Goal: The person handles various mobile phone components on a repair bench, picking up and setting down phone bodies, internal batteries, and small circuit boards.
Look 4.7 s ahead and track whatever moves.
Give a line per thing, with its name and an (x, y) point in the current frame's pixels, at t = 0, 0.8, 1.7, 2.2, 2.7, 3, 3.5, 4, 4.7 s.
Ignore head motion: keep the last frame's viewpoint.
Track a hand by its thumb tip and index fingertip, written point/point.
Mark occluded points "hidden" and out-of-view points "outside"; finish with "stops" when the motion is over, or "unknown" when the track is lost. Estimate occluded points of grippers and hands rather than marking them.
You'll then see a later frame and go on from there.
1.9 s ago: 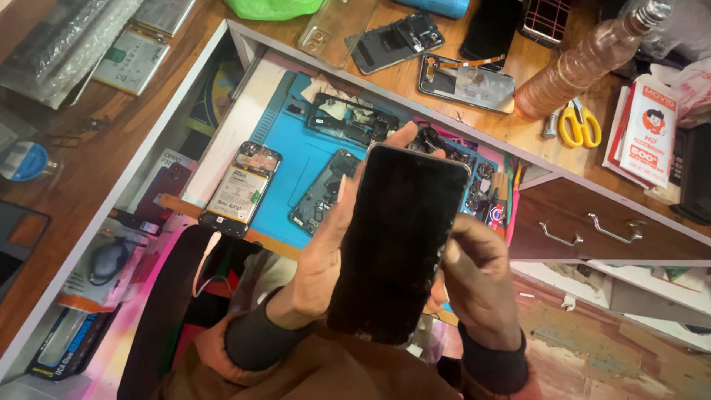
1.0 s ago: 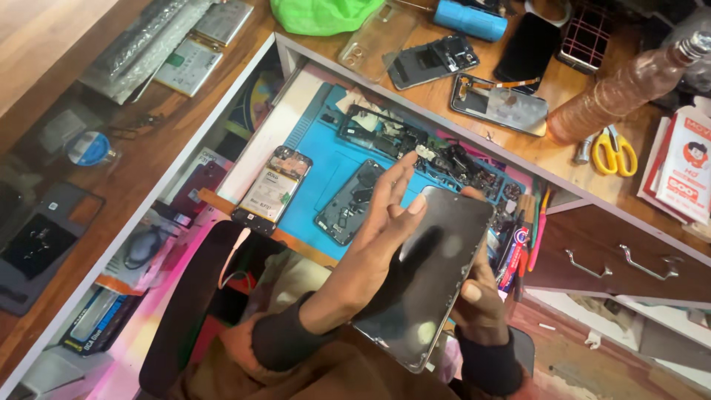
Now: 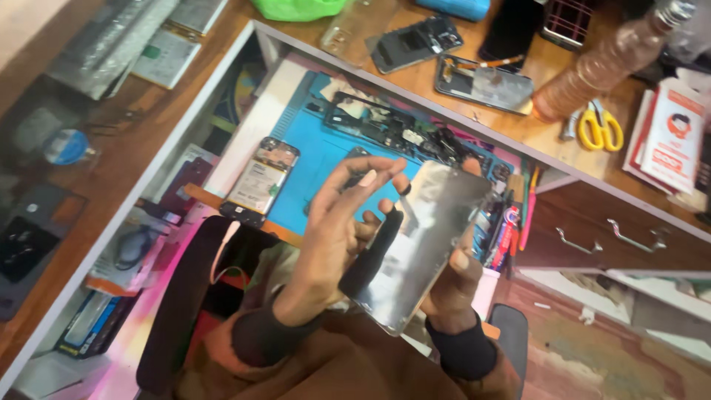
black smartphone: (417, 247) (412, 237) (415, 253) (425, 238) (417, 232) stops
left hand: (373, 177)/(390, 165) (423, 284)/(409, 168) (587, 193)/(591, 122) (416, 201)/(417, 177) (400, 195)/(407, 192) (394, 192)/(385, 205) (415, 186)/(423, 185) (415, 188)/(429, 194) (426, 224)/(433, 214)
right hand: (453, 257)/(463, 163) (436, 244)/(452, 163) (455, 229)/(422, 202) (460, 233)/(430, 216) (449, 227)/(416, 206) (447, 233)/(410, 207) (446, 231)/(413, 209) (443, 229)/(412, 213) (447, 228)/(409, 219)

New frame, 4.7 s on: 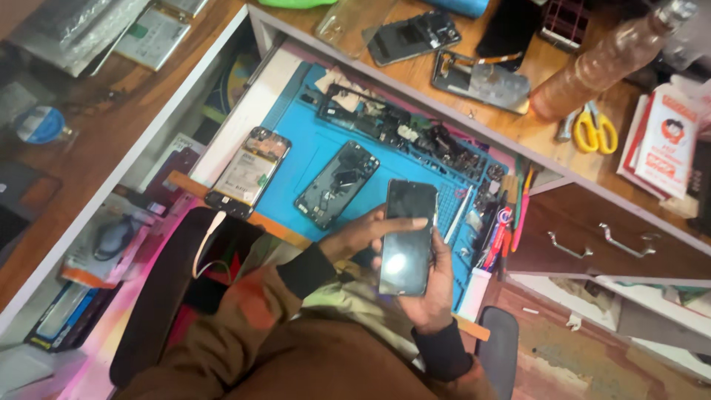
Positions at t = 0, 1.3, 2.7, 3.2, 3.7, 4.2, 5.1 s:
black smartphone: (408, 238) (419, 251) (416, 244) stops
left hand: (417, 226)/(424, 217) (358, 201)/(345, 172) (348, 193)/(343, 171) (348, 194)/(347, 179) (328, 182)/(344, 177) (339, 177)/(348, 179) (338, 177)/(342, 177)
right hand: (438, 231)/(400, 222) (455, 249)/(411, 230) (453, 242)/(409, 223) stops

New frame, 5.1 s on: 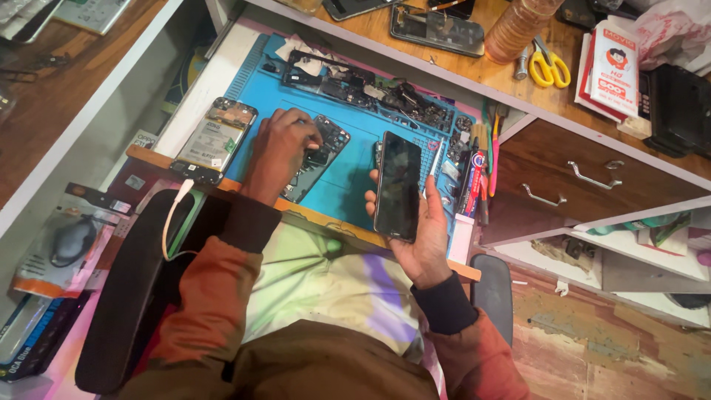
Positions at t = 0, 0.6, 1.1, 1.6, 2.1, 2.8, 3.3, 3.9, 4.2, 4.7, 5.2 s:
black smartphone: (399, 187) (399, 186) (399, 186) (399, 188) (400, 188) (402, 184) (400, 170) (401, 179) stops
dark phone back housing: (315, 159) (315, 159) (315, 159) (317, 153) (316, 139) (301, 147) stops
small black phone component: (312, 146) (322, 158) hidden hidden hidden hidden (356, 153) (352, 157) (357, 162) (311, 146) (311, 146)
left hand: (314, 142)/(317, 140) (318, 142)/(328, 141) (321, 137)/(330, 138) (337, 165)/(329, 109) (337, 136)/(330, 106) (367, 130)/(362, 134) (371, 145)/(370, 147) (371, 154)/(360, 141) (378, 166)/(364, 139) (375, 166)/(367, 138) (363, 155)/(373, 139)
right hand: (433, 178)/(387, 168) (434, 177)/(387, 169) (434, 177)/(388, 168) (435, 179)/(388, 171) (436, 179)/(390, 169) (440, 177)/(394, 164) (447, 167)/(394, 154) (431, 177)/(392, 161) (434, 180)/(393, 164) stops

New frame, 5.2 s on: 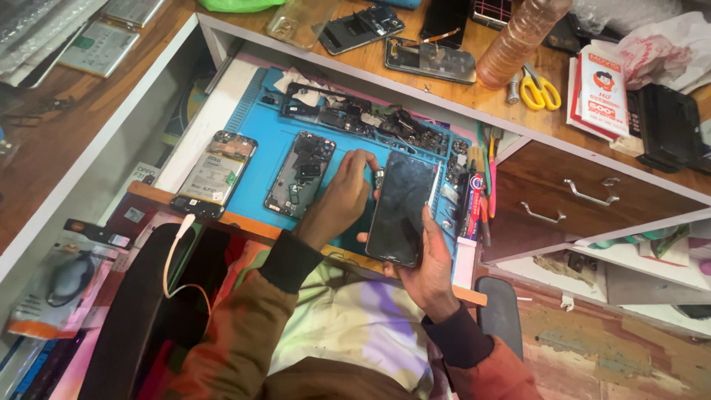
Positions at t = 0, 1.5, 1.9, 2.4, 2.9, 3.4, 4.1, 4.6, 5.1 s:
black smartphone: (401, 209) (403, 174) (405, 175) (404, 177) (399, 180) (392, 178) (363, 162) (358, 171) (361, 176)
left hand: (361, 181)/(371, 165) (380, 133)/(379, 137) (392, 146)/(390, 105) (405, 180)/(406, 119) (399, 183)/(406, 119) (402, 176)/(399, 124) (369, 149)/(359, 114) (377, 159)/(358, 124) (379, 168)/(365, 128)
right hand: (432, 207)/(389, 192) (439, 171)/(392, 158) (433, 183)/(396, 169) (411, 184)/(403, 154) (403, 186)/(403, 159) (403, 188)/(411, 157) (372, 220)/(399, 173) (459, 164)/(472, 145) (563, 140)/(594, 125)

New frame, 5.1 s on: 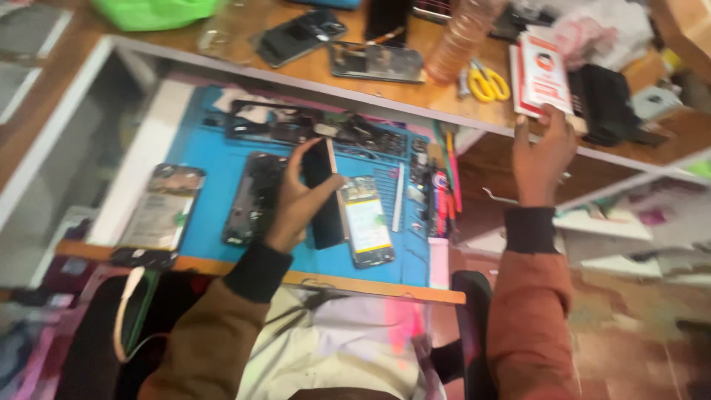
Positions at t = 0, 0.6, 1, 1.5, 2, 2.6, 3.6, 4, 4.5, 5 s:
white remote control: (571, 122) (571, 122) (576, 112) (604, 114) (570, 138) (498, 203) (441, 208) (429, 214) (448, 204) (447, 211)
right hand: (517, 126)/(543, 109) (571, 137)/(571, 131) (559, 127)/(594, 124) (590, 129)/(597, 130) (587, 151)/(574, 122) (525, 195)/(474, 180) (461, 211)/(441, 172) (440, 210)/(422, 183) (441, 210)/(444, 181) (464, 212)/(447, 181)

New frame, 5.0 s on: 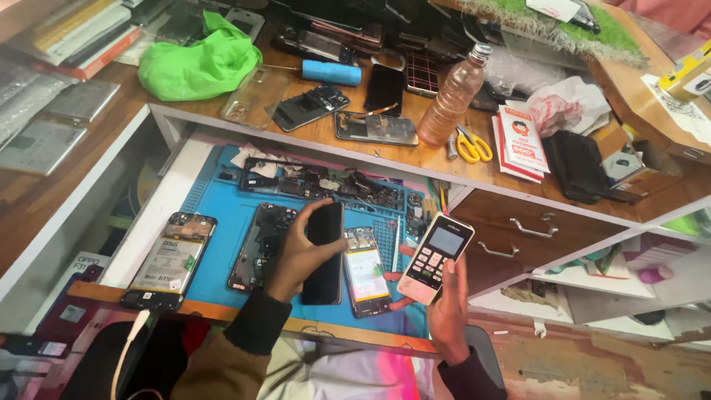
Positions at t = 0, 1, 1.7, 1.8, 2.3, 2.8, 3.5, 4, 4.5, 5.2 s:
white remote control: (435, 259) (605, 285) (611, 299) (610, 307) (592, 280) (554, 219) (549, 185) (545, 179) stops
right hand: (454, 261)/(438, 233) (661, 306)/(609, 251) (664, 318)/(627, 262) (675, 330)/(632, 267) (649, 303)/(607, 249) (540, 235)/(548, 218) (555, 196)/(541, 206) (542, 181)/(538, 196) (519, 192)/(528, 196) (407, 223)/(412, 212)

